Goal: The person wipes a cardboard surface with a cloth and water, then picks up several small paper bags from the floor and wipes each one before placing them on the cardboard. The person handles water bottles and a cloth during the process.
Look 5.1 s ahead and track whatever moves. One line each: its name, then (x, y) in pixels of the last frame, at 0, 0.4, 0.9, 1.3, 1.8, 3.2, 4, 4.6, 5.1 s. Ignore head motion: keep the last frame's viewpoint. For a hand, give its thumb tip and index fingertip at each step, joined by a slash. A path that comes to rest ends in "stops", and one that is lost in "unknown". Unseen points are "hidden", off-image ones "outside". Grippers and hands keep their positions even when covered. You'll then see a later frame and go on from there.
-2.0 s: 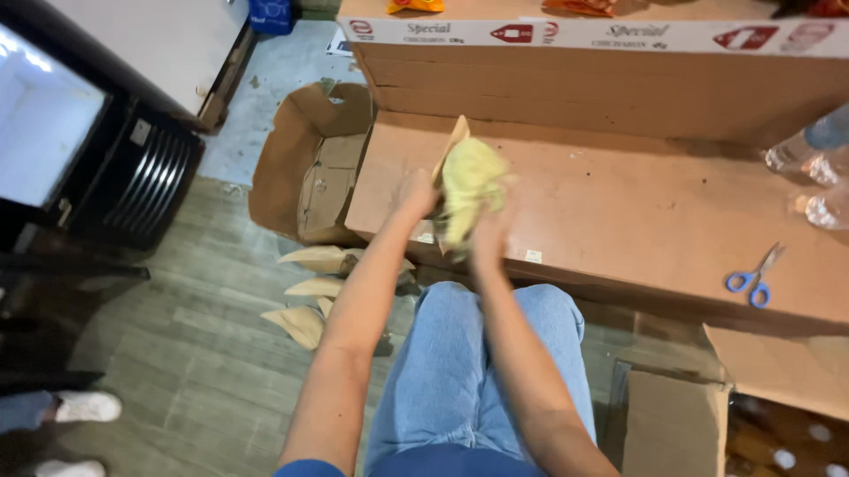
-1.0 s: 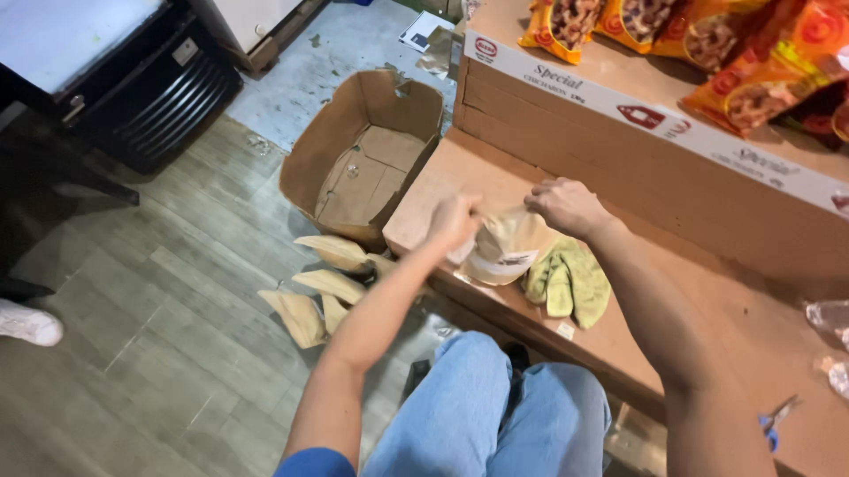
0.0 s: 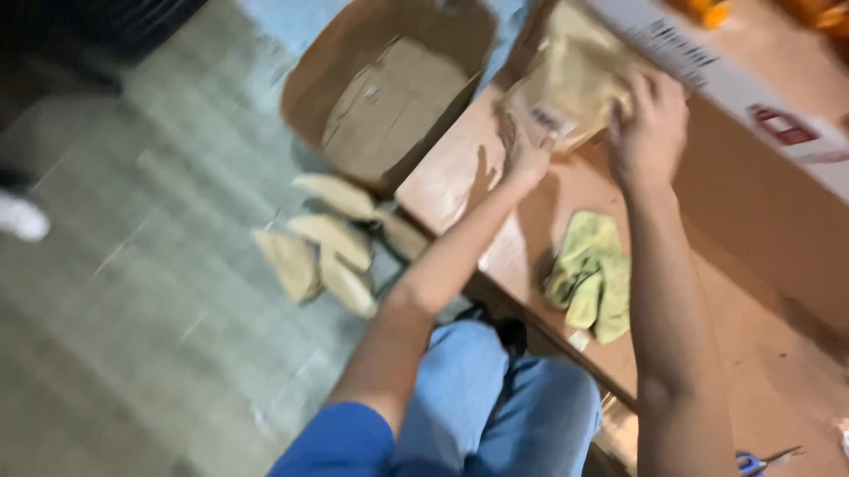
yellow-green cloth: (590, 276) (580, 270) (550, 270) (542, 274) (537, 266) (629, 230) (594, 261) (556, 267) (643, 283)
kraft paper pouch: (568, 82) (585, 90) stops
kraft paper pouch: (402, 236) (402, 236) (416, 241) (414, 245) (420, 259) (572, 268) (621, 268) (610, 259) (602, 316)
left hand: (569, 121)/(502, 92) (341, 272)/(344, 269) (412, 241)/(410, 225) (417, 243)/(407, 243) (419, 266)/(410, 264) (638, 271)/(629, 264) (672, 284)/(659, 270) (638, 265)/(633, 245) (655, 326)/(651, 327)
right hand: (616, 102)/(620, 70) (558, 305)/(580, 272) (503, 294)/(541, 261) (498, 296)/(537, 257) (523, 288)/(535, 271) (664, 254)/(678, 240) (648, 305)/(649, 301) (613, 307)/(623, 300) (672, 332)/(669, 310)

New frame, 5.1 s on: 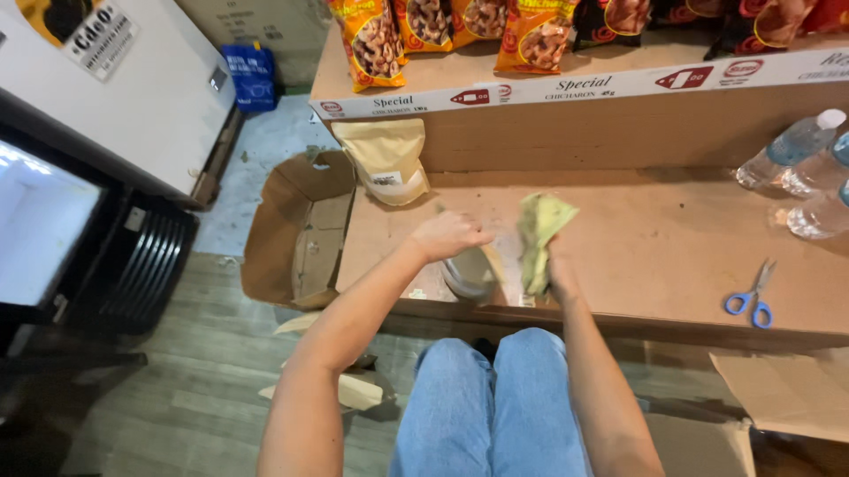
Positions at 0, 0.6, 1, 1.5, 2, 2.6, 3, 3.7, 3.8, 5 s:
yellow-green cloth: (540, 236) (474, 222) (485, 237) (505, 268) (469, 207) (545, 266) (545, 266) (545, 266) (545, 266) (533, 260)
kraft paper pouch: (472, 265) (460, 253) (460, 252) (471, 246) (463, 247) (465, 258) (422, 232) (388, 208) (379, 201) (379, 201)
kraft paper pouch: (359, 392) (359, 392) (359, 392) (359, 392) (359, 392) (359, 392) (359, 392) (359, 392) (359, 392) (332, 393)
left hand: (488, 244)/(493, 247) (442, 232)/(436, 218) (443, 228)/(439, 215) (446, 228)/(439, 216) (458, 241)/(450, 219) (474, 240)/(465, 253) (401, 187)/(400, 202) (372, 173)/(364, 150) (355, 201)/(344, 180) (339, 396)/(349, 400)
right hand: (531, 244)/(535, 235) (447, 225)/(446, 219) (455, 228)/(454, 220) (465, 272)/(480, 255) (435, 214)/(451, 210) (435, 298)/(472, 272) (416, 265)/(429, 250) (418, 224)/(416, 213) (430, 262)/(433, 246) (490, 320)/(501, 275)

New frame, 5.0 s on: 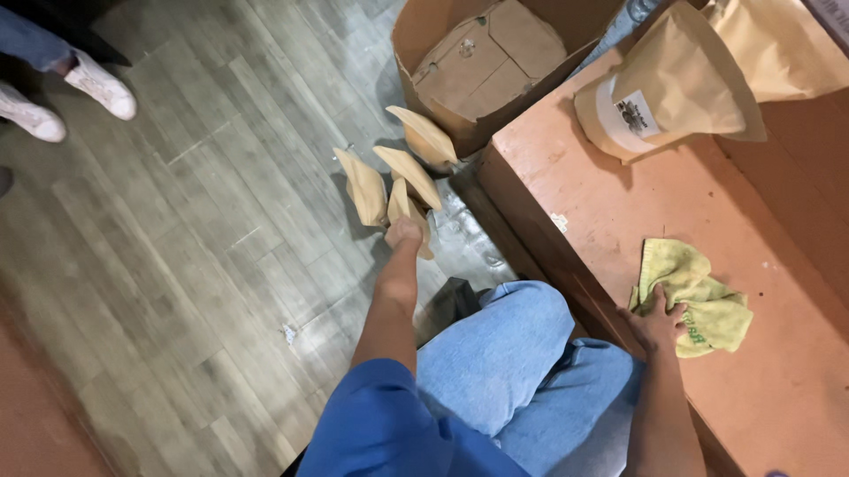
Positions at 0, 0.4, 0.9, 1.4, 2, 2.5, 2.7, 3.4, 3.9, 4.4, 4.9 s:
yellow-green cloth: (690, 297) (693, 295) (687, 308) (709, 324) (697, 278) (712, 214) (727, 207) (710, 275) (749, 258) (801, 250) (702, 290)
kraft paper pouch: (406, 216) (406, 251) (430, 246) (642, 237) (691, 235) (664, 235) (661, 227) (654, 226) (660, 250) (634, 211) (688, 198)
left hand: (412, 226)/(413, 234) (411, 241)/(404, 250) (421, 238)/(405, 268) (674, 216)/(660, 188) (753, 225)/(694, 221) (715, 218)/(689, 195) (712, 216)/(688, 196) (722, 224)/(698, 205) (734, 277)/(761, 250) (779, 277)/(756, 253) (766, 277)/(728, 277)
right hand: (611, 312)/(660, 285) (620, 305)/(665, 280) (676, 322)/(687, 294) (738, 349)/(742, 342) (729, 285)/(742, 269) (733, 205)/(700, 203) (734, 207)/(715, 196) (718, 289)/(726, 278) (736, 297)/(753, 264) (782, 255)/(800, 244) (717, 290)/(707, 304)

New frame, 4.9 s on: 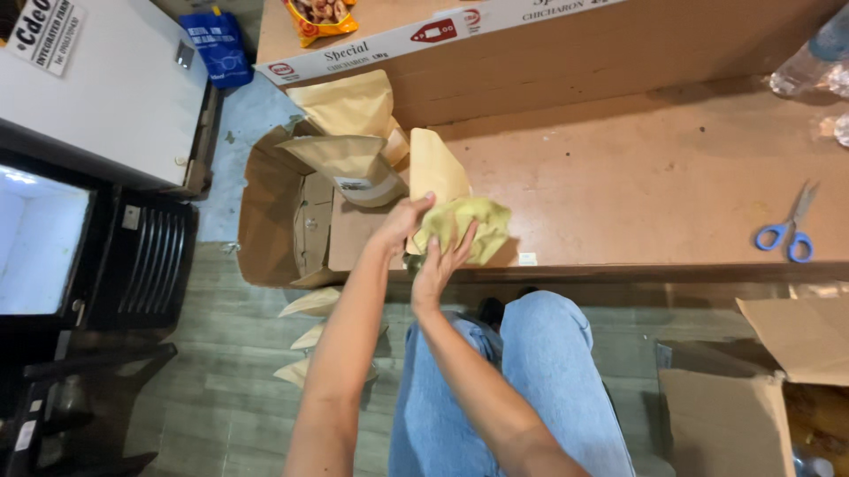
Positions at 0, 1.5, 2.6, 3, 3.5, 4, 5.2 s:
yellow-green cloth: (467, 225) (467, 199) (453, 242) (454, 243) (465, 238) (509, 223) (490, 162)
kraft paper pouch: (435, 179) (469, 112) (461, 98) stops
kraft paper pouch: (295, 374) (295, 374) (295, 374) (217, 401) (241, 449) (299, 407) (507, 200)
left hand: (451, 194)/(453, 210) (438, 88)/(435, 93) (302, 394)/(297, 408) (305, 378)/(314, 389) (317, 421)/(322, 430) (312, 368)/(302, 387) (466, 171)/(464, 185)
right hand: (446, 227)/(480, 228) (430, 151)/(491, 106) (469, 268)/(462, 226) (476, 269)/(461, 228) (484, 252)/(471, 228) (507, 215)/(525, 200) (469, 154)/(483, 155)

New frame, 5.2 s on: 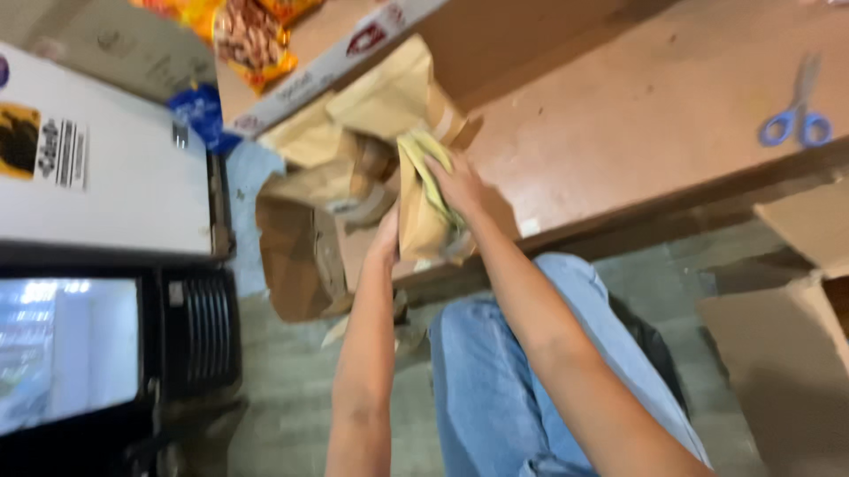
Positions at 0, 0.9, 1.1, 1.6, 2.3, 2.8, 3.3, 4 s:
yellow-green cloth: (431, 166) (408, 208) (453, 218) (440, 158) (354, 204) (397, 187) (439, 184) (413, 212)
kraft paper pouch: (424, 212) (440, 189) (416, 202) (422, 212) (430, 234) (439, 205) (433, 203) (457, 219)
left hand: (404, 185)/(416, 195) (425, 166)/(431, 182) (405, 169)/(413, 183) (422, 167)/(433, 162) (355, 195)/(345, 178) (386, 192)/(373, 174) (375, 189)/(362, 169) (402, 223)/(389, 174)
right hand: (412, 163)/(433, 156) (399, 233)/(429, 199) (458, 223)/(485, 206) (442, 144)/(460, 145) (362, 207)/(348, 172) (408, 201)/(402, 181) (437, 174)/(450, 175) (440, 215)/(423, 202)

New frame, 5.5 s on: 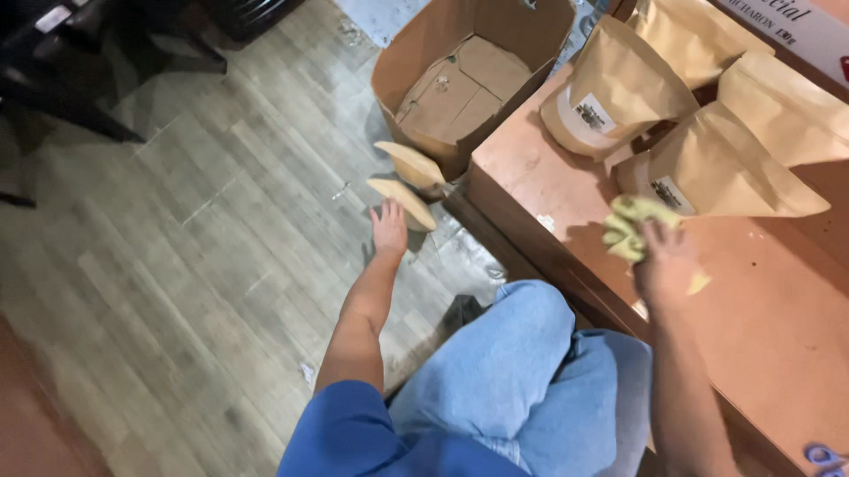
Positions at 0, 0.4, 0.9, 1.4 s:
yellow-green cloth: (643, 232) (608, 245) (625, 246) (677, 299)
kraft paper pouch: (403, 203) (401, 196) (402, 228) (500, 195)
left hand: (403, 215)/(400, 199) (414, 193)/(410, 209) (399, 206)/(398, 221) (501, 190)/(487, 210)
right hand: (658, 252)/(638, 210) (578, 263)/(601, 225) (628, 276)/(636, 231) (674, 298)/(705, 282)

